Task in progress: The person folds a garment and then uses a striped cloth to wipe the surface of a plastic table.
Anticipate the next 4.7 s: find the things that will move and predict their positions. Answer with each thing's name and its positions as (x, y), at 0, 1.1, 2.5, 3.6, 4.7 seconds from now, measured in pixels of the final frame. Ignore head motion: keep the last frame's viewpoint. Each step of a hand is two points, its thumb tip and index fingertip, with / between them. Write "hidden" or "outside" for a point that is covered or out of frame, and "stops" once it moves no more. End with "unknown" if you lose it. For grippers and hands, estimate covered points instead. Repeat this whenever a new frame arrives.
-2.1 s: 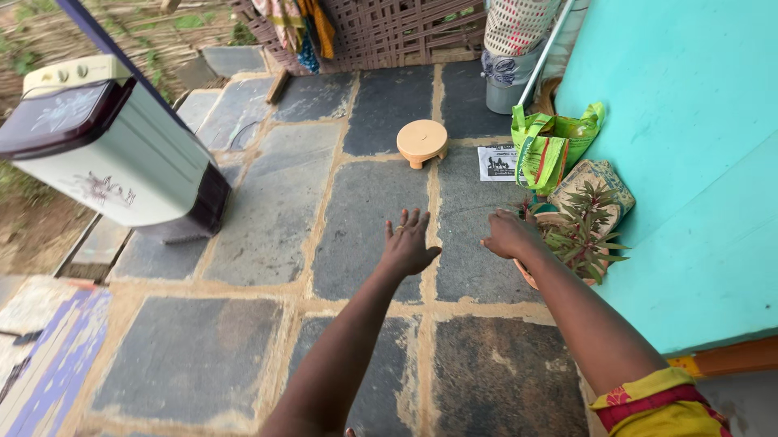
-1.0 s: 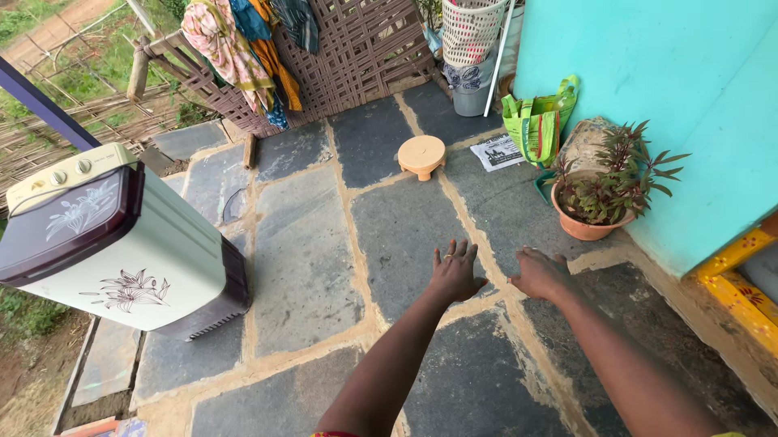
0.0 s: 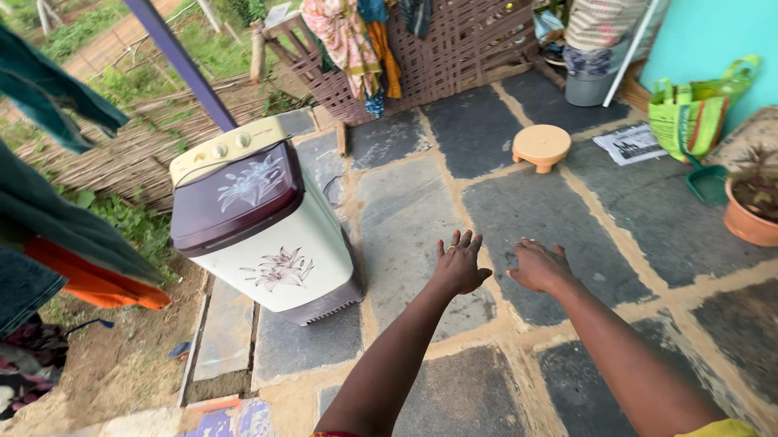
pink and white striped cloth: hidden hidden outside (311, 54) (489, 198)
left hand: (488, 274)/(477, 234) (431, 134)/(419, 106) outside (343, 58)/(341, 55) (479, 131)/(496, 135)
right hand: (512, 272)/(519, 245) (441, 134)/(442, 113) outside (394, 19)/(386, 17) (536, 171)/(524, 188)

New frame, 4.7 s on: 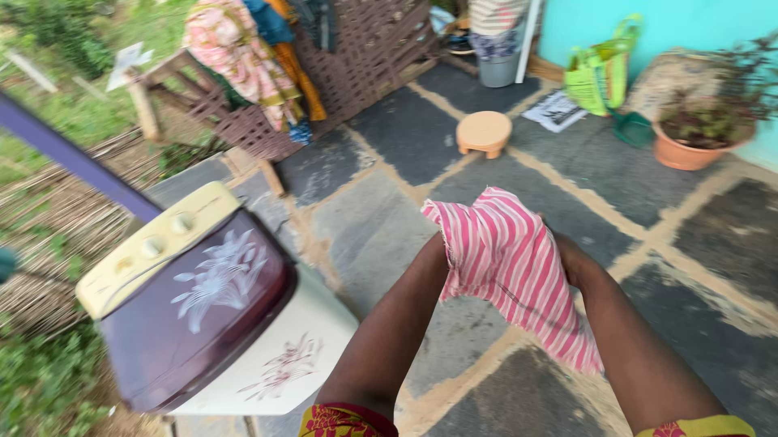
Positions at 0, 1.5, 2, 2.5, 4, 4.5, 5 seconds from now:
pink and white striped cloth: (508, 265) outside outside outside outside outside outside
left hand: (490, 204)/(504, 200) outside outside outside outside outside outside
right hand: (542, 219)/(524, 232) outside outside outside outside outside outside

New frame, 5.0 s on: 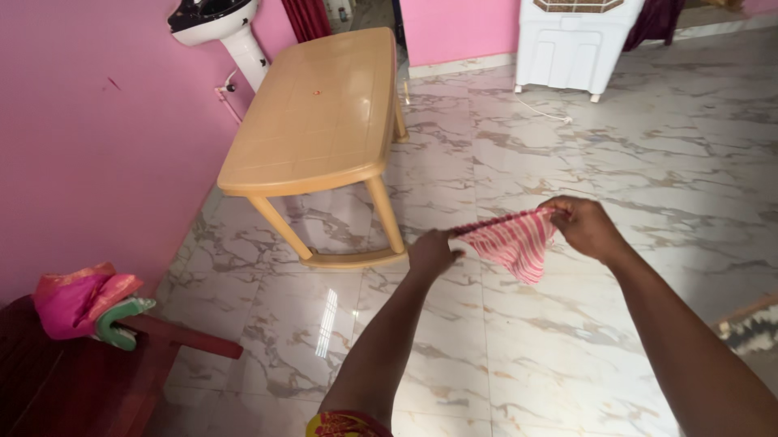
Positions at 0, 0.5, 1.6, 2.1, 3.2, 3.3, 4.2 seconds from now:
pink and white striped cloth: (513, 240) (477, 176) (330, 27) (342, 101) (336, 119) (334, 117) (325, 116)
left hand: (464, 260)/(458, 235) (433, 140)/(428, 137) (293, 12)/(292, 2) (321, 117)/(320, 116) (315, 144)/(294, 150) (314, 140)/(293, 149) (313, 137)/(293, 146)
right hand: (548, 216)/(541, 209) (516, 122)/(515, 119) outside (364, 90)/(364, 95) (327, 137)/(318, 126) (326, 135)/(317, 124) (320, 126)/(310, 125)

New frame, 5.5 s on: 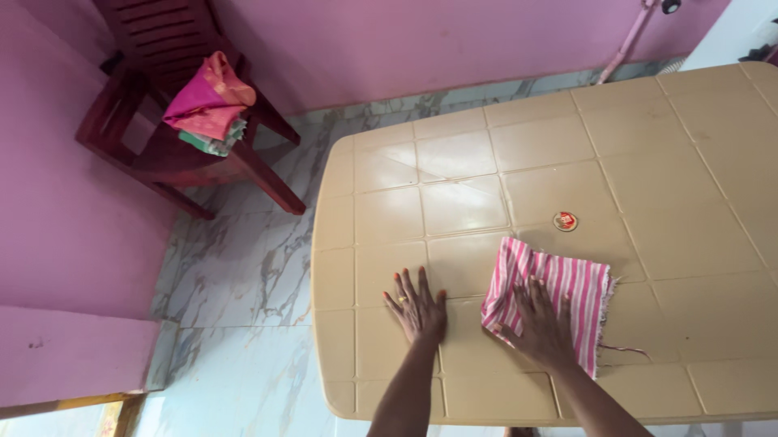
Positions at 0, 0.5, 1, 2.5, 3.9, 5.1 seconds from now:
pink and white striped cloth: (548, 301) (546, 287) (644, 158) (483, 103) (320, 191) (406, 169)
left hand: (442, 290)/(418, 267) (405, 270)/(377, 260) (404, 247)/(373, 242) (413, 236)/(376, 229) (406, 231)/(367, 221) (402, 240)/(362, 228)
right hand: (493, 325)/(517, 281) (504, 310)/(510, 279) (609, 163)/(642, 135) (457, 114)/(456, 86) (330, 217)/(302, 199) (418, 192)/(402, 175)

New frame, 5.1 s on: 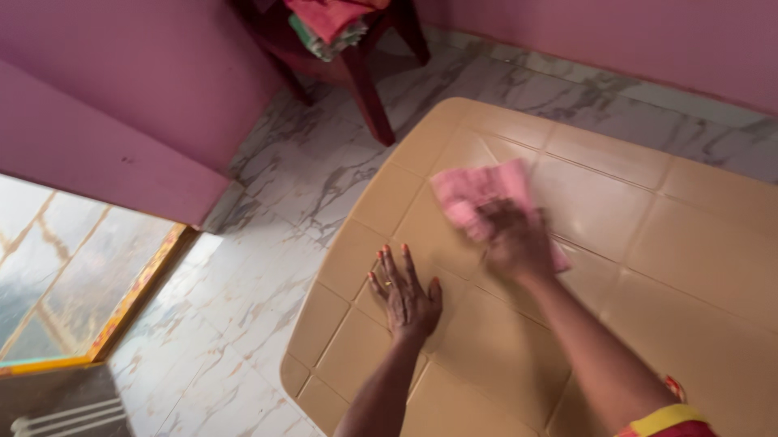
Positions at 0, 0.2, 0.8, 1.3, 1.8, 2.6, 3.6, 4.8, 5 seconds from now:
pink and white striped cloth: (492, 206) (702, 209) (553, 358) outside (581, 358) (563, 254) (556, 298) (454, 248) (449, 301)
left hand: (438, 281)/(403, 246) (432, 281)/(401, 246) (437, 284)/(425, 249) (380, 359)/(359, 320) (334, 362)/(294, 350) (339, 392)/(293, 388) (313, 390)/(286, 382) (312, 396)/(274, 370) (312, 396)/(276, 370)
right hand: (488, 241)/(484, 209) (653, 239)/(683, 215) (520, 381)/(542, 344) outside/(404, 432) (643, 360)/(683, 346) (544, 239)/(585, 205) (538, 297)/(543, 264) (420, 262)/(428, 227) (418, 313)/(422, 275)

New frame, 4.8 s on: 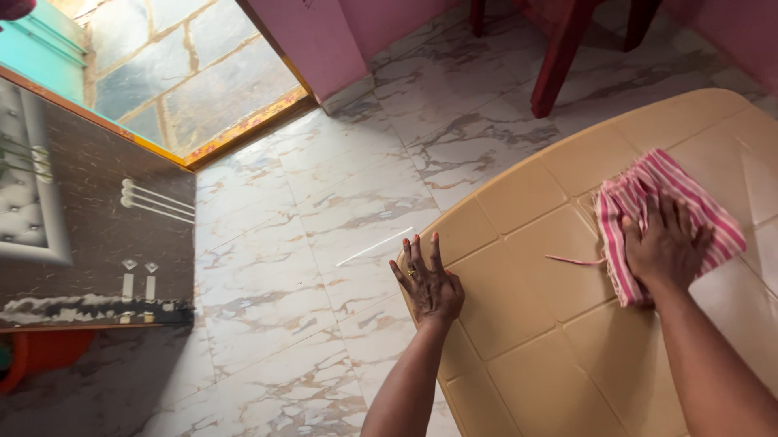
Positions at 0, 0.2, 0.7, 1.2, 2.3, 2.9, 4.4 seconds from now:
pink and white striped cloth: (663, 223) (634, 266) (492, 378) (368, 429) (372, 390) (547, 299) (452, 284)
left hand: (447, 275)/(433, 234) (446, 275)/(433, 235) (446, 291)/(437, 265) (371, 340)/(372, 337) (316, 380)/(323, 369) (468, 342)/(471, 323) (415, 311)/(406, 299)
right hand: (614, 219)/(640, 192) (590, 261)/(617, 229) (462, 379)/(466, 340) (373, 433)/(380, 387) (413, 408)/(409, 381) (632, 372)/(627, 339) (429, 299)/(422, 264)

